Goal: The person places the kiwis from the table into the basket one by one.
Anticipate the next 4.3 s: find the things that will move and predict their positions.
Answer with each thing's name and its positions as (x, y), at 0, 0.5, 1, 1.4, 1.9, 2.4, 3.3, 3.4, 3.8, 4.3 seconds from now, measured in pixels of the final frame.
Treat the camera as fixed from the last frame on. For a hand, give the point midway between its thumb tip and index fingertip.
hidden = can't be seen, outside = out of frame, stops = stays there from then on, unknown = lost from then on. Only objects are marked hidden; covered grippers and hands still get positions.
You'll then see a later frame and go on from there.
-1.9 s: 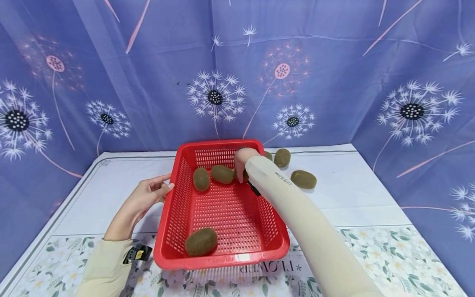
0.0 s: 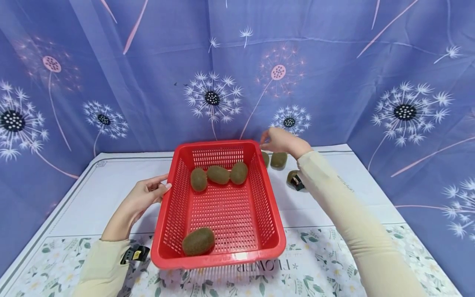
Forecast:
brown kiwi: (297, 179) (297, 179) (297, 179) (299, 179) (298, 178) (297, 176) (284, 157) (280, 155) (255, 147) (227, 146)
right hand: (264, 148) (289, 156) (303, 169) (303, 176) (300, 178) (299, 176) (286, 158) (282, 157) (258, 147) (229, 147)

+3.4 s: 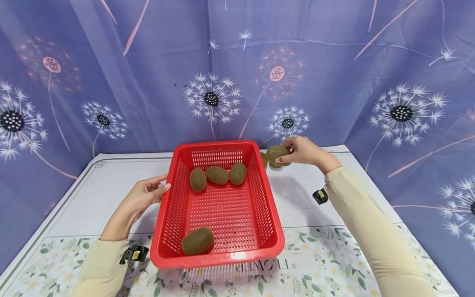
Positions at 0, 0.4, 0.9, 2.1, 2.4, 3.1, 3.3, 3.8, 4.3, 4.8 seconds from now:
brown kiwi: (278, 155) (254, 147) (226, 146) (196, 180) (199, 190) (201, 197) stops
right hand: (281, 157) (257, 148) (228, 148) (200, 183) (201, 192) (203, 199) (203, 199) (201, 192) (208, 158) (249, 136)

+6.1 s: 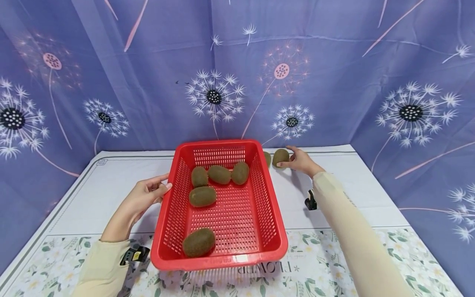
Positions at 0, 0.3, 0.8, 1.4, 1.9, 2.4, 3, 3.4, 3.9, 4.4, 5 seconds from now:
brown kiwi: (281, 158) (281, 158) (283, 158) (287, 145) (273, 131) (244, 124) (212, 138) (210, 151) (218, 171) (223, 185) (225, 192)
right hand: (285, 155) (285, 157) (286, 159) (290, 146) (275, 132) (246, 125) (215, 139) (214, 153) (223, 176) (227, 191) (229, 197)

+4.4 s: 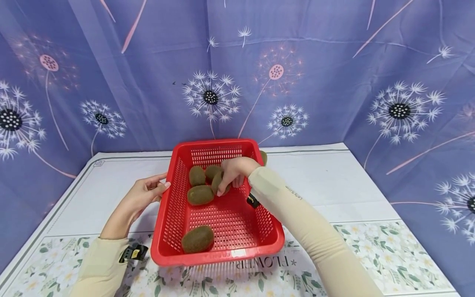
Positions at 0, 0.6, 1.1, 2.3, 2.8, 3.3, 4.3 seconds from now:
brown kiwi: (263, 157) (263, 157) (263, 157) (263, 157) (264, 156) (265, 156) (274, 137)
right hand: (225, 189) (227, 195) (226, 190) (267, 148) (264, 158) (266, 160) (275, 140)

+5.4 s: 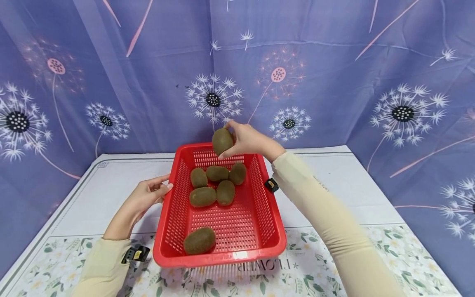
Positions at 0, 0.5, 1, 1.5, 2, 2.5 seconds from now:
brown kiwi: (223, 143) (203, 169) (198, 191) (199, 207) (201, 215) (203, 216)
right hand: (224, 145) (204, 171) (199, 194) (200, 209) (203, 217) (204, 218)

